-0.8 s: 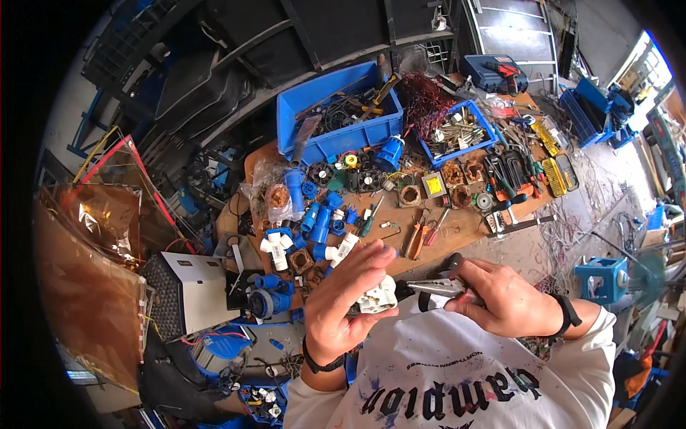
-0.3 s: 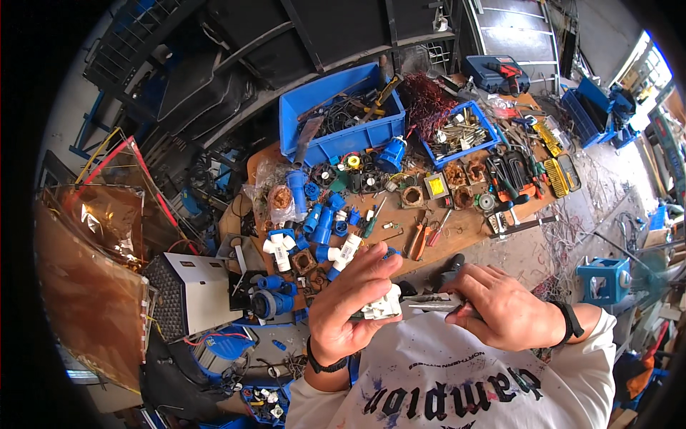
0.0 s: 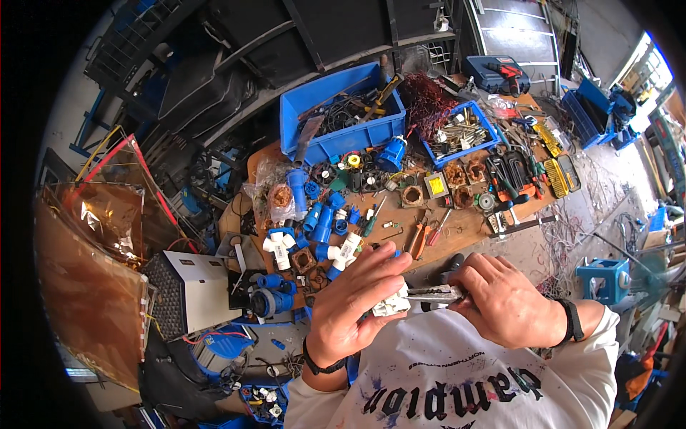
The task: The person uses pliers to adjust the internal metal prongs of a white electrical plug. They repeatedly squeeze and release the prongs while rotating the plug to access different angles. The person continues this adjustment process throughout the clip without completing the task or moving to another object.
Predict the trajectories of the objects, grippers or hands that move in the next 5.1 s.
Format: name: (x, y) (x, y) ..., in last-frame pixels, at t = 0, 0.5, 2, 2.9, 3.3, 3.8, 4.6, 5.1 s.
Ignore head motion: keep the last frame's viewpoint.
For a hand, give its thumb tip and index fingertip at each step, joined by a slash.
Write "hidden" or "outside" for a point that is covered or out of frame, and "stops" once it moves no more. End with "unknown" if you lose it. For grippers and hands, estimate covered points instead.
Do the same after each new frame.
white electrical plug: (391, 301) (398, 304) (387, 323) (398, 303) (402, 295) (400, 273) (453, 254) (409, 232)
needle-nose pliers with red and black handles: (448, 295) (455, 290) (459, 333) (455, 298) (458, 288) (427, 272) (469, 278) (533, 246)
left hand: (410, 312)/(402, 274) (411, 312)/(409, 273) (405, 344)/(394, 291) (421, 318)/(409, 271) (415, 308)/(408, 266) (389, 283)/(396, 250) (451, 269)/(446, 246) (413, 240)/(404, 230)
right hand: (458, 308)/(459, 284) (469, 300)/(473, 281) (456, 359)/(446, 340) (465, 314)/(463, 291) (464, 304)/(466, 282) (437, 285)/(442, 270) (468, 293)/(472, 290) (529, 257)/(527, 259)

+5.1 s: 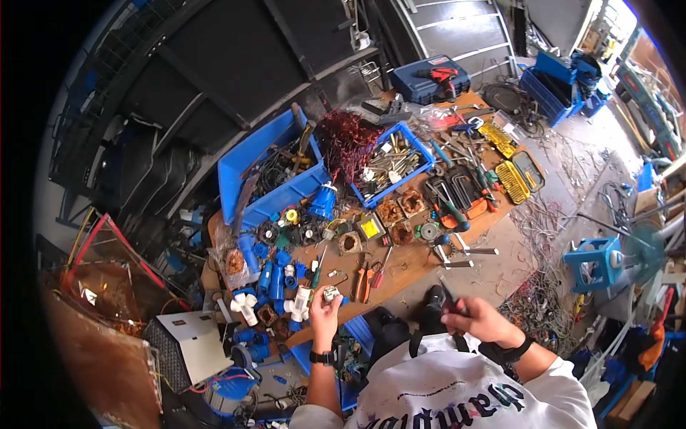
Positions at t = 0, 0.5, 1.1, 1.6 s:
white electrical plug: (330, 294) (336, 274) (336, 274) (330, 274)
needle-nose pliers with red and black handles: (451, 304) (439, 295) (425, 307) (418, 284)
left hand: (342, 297)/(333, 288) (344, 278)/(333, 274) (341, 278)/(329, 270) (365, 382)/(367, 380)
right hand: (443, 318)/(445, 318) (428, 319)/(435, 320) (412, 322)/(418, 323) (412, 293)/(413, 295)

